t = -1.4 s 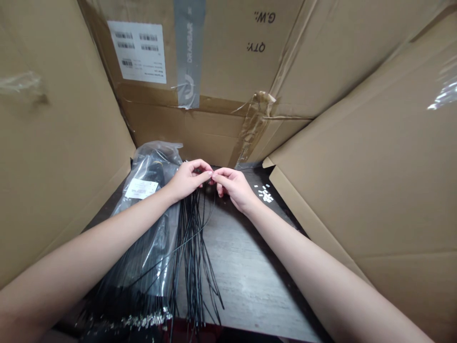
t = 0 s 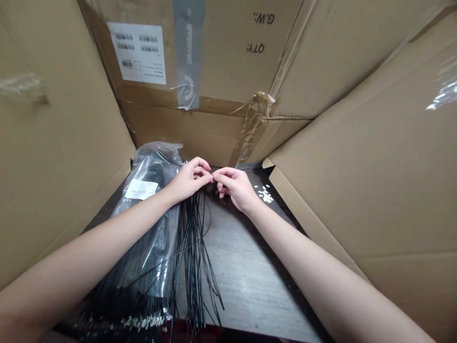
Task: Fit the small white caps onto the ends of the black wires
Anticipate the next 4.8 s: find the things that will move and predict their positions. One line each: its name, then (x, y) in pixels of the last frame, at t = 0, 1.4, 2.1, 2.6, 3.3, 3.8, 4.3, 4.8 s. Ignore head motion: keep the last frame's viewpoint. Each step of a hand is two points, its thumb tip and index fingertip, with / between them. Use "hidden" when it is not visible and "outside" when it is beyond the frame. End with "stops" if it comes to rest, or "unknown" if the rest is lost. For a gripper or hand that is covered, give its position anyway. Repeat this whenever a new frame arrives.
thin black wire: (190, 244) (196, 246) (192, 246) (193, 246) (194, 244) (205, 241) (206, 240) (212, 236)
small white cap: (214, 176) (212, 176) (209, 177) (211, 178) (225, 174) (220, 173) (215, 173) (210, 172)
left hand: (214, 177)/(209, 172) (213, 181)/(212, 181) (206, 180)/(208, 181) (207, 182)/(211, 182) (220, 201)/(220, 194) (224, 202)/(224, 203) (216, 195)/(224, 194) (212, 177)/(214, 172)
right hand: (212, 175)/(214, 177) (211, 175)/(214, 178) (208, 179)/(208, 179) (209, 177)/(214, 181) (224, 168)/(229, 168) (219, 169)/(221, 168) (218, 169)/(217, 169) (211, 175)/(215, 170)

